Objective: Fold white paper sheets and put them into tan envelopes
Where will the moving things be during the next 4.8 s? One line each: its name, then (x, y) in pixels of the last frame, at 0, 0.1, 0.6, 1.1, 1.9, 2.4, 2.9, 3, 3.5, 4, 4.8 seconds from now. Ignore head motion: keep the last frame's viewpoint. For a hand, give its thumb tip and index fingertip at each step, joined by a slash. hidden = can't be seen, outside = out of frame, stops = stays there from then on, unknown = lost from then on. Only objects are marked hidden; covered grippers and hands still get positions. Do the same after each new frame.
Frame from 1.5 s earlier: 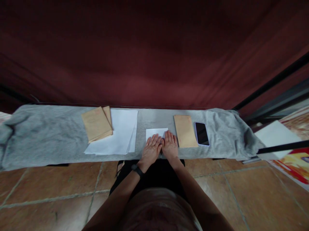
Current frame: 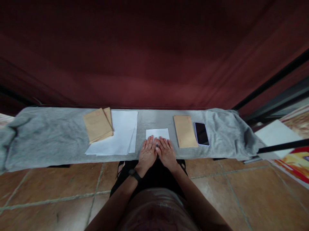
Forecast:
left hand: (155, 150)/(156, 139) (155, 150)/(156, 139) (155, 150)/(149, 140) (159, 148)/(156, 138) (159, 147)/(160, 137) (160, 146)/(160, 136) (159, 145)/(159, 136) (158, 144)/(158, 135) (155, 139)/(150, 131) (154, 139)/(149, 130) (149, 141)/(148, 133)
right hand: (157, 149)/(157, 140) (158, 148)/(158, 140) (162, 149)/(166, 139) (164, 149)/(167, 140) (159, 140)/(160, 133) (160, 137)/(161, 130) (160, 138)/(161, 130) (160, 138)/(162, 130) (161, 140)/(163, 132) (163, 143)/(165, 134) (170, 145)/(166, 136)

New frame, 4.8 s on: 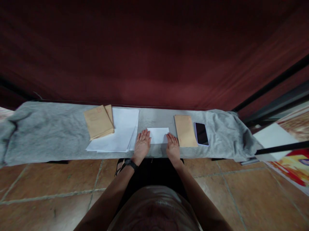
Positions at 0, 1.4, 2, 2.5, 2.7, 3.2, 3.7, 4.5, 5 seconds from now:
left hand: (150, 139)/(149, 132) (149, 142)/(151, 135) (146, 143)/(150, 136) (158, 148)/(159, 140) (157, 147)/(159, 139) (155, 147)/(157, 139) (157, 140)/(158, 134) (156, 137)/(156, 129) (156, 137)/(156, 129)
right hand: (170, 144)/(166, 135) (164, 144)/(165, 136) (165, 145)/(166, 137) (165, 144)/(166, 137) (163, 142)/(164, 135) (157, 140)/(158, 134) (160, 139)/(160, 131) (160, 137)/(160, 131) (159, 135)/(160, 128)

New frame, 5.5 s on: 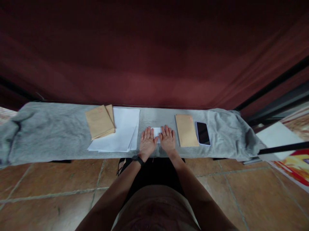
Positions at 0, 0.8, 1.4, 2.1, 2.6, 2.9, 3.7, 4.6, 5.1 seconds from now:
tan envelope: (99, 121) (99, 121) (99, 121) (99, 121) (99, 121) (99, 121) hidden (133, 129) (138, 131)
left hand: (156, 138)/(152, 130) (154, 145)/(148, 135) (154, 149)/(149, 139) (133, 133)/(127, 127) (135, 134)/(128, 128) (127, 130)/(120, 123) unknown

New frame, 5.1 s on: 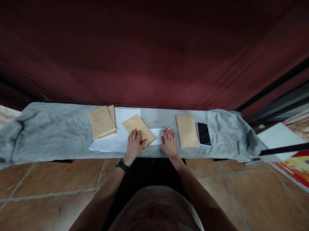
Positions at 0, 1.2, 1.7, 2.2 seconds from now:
tan envelope: (139, 131) (145, 128) (144, 129) (146, 134)
left hand: (145, 140)/(140, 131) (145, 142)/(151, 134) (146, 145)/(152, 137) (149, 148)/(151, 139)
right hand: (162, 138)/(162, 131) (164, 137)/(165, 133) (158, 141)/(159, 139) (160, 141)/(159, 138)

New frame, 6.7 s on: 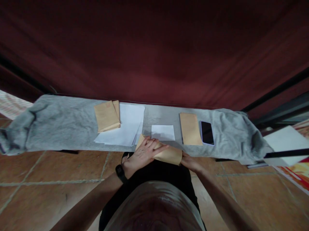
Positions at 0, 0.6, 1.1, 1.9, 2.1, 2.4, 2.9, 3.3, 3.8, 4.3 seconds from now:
tan envelope: (160, 152) (136, 135) (137, 135) (136, 136) (136, 136) (138, 137) (146, 136) (148, 137) (150, 137) (157, 126)
left hand: (153, 156)/(167, 145) (135, 144)/(136, 126) (136, 145)/(135, 126) (136, 146)/(136, 127) (137, 147)/(137, 128) (138, 147)/(139, 128) (145, 146)/(146, 127) (147, 146)/(149, 128) (147, 145)/(151, 127) (152, 140)/(148, 135)
right hand: (173, 153)/(171, 150) (168, 136)/(174, 132) (170, 135)/(172, 134) (174, 135)/(174, 137) (175, 136)/(174, 138) (172, 137)/(171, 139) (165, 135)/(164, 141) (164, 137)/(163, 137) (167, 138)/(165, 138) (170, 136)/(169, 135)

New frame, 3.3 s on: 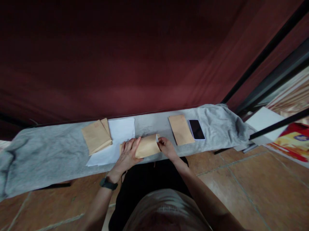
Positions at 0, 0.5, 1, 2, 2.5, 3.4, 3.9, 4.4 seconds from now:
tan envelope: (141, 147) (143, 147) (148, 135) (152, 134) stops
left hand: (142, 157)/(140, 138) (142, 155)/(142, 137) (145, 150)/(141, 145) (149, 148)/(148, 142) (156, 130)/(154, 123) (159, 137)/(160, 130) (159, 149)/(161, 141) (159, 156)/(162, 148)
right hand: (158, 144)/(156, 144) (160, 144)/(159, 144) (162, 141)/(162, 140) (162, 143)/(158, 140) (162, 144)/(157, 140) (162, 145)/(158, 141) (163, 143)/(159, 140) (151, 137)/(147, 131)

